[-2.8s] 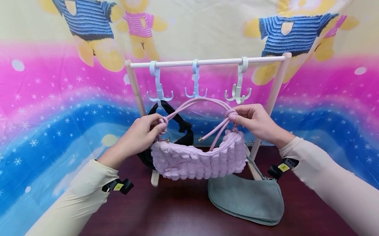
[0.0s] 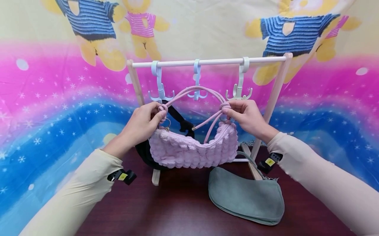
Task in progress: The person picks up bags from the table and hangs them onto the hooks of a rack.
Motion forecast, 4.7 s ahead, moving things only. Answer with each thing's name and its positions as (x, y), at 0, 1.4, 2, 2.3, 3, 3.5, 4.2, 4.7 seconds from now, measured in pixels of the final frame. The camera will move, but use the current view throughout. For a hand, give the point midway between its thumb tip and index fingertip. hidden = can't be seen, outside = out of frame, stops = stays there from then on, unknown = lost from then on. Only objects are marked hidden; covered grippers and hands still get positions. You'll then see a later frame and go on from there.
left hand: (168, 113) (168, 117) (169, 119) (169, 119) (171, 123) (173, 126) (175, 127) (176, 129)
right hand: (224, 109) (221, 114) (221, 116) (221, 116) (221, 120) (221, 121) stops

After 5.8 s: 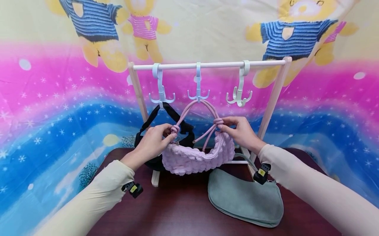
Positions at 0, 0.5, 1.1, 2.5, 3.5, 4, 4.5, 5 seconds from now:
left hand: (178, 133) (179, 134) (176, 133) (168, 139) (165, 145) (165, 148) (166, 152) (168, 156)
right hand: (219, 125) (220, 123) (223, 123) (223, 131) (225, 144) (227, 148) (229, 152) (232, 157)

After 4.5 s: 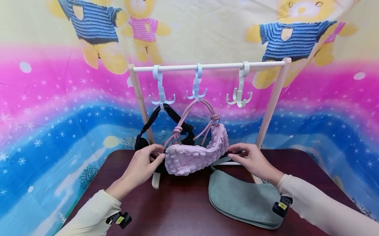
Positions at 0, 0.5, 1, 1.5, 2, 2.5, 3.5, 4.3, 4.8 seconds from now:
left hand: (166, 153) (168, 157) (175, 164) (183, 171) (193, 175) (201, 180) (212, 180) (218, 179) (220, 178)
right hand: (230, 153) (232, 158) (233, 162) (236, 164) (238, 166) (242, 167) (252, 167) (262, 171) (262, 173)

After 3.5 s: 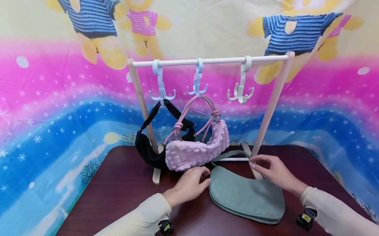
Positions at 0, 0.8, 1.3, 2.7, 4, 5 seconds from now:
green shoulder bag: (247, 195) (247, 195) (247, 195) (249, 197) (255, 212) (256, 212)
left hand: (212, 177) (219, 175) (221, 174) (223, 174) (220, 179) (217, 181)
right hand: (252, 163) (262, 168) (263, 169) (263, 172) (265, 178) (265, 178)

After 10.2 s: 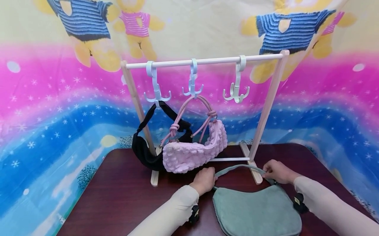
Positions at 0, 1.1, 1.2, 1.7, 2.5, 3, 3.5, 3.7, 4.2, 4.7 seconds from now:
left hand: (217, 179) (222, 172) (223, 172) (224, 171) (228, 166) (229, 164) (231, 162) (231, 161) (232, 160) (233, 155)
right hand: (266, 178) (267, 170) (267, 169) (268, 167) (272, 161) (273, 158) (275, 155) (275, 153) (277, 150) (279, 147)

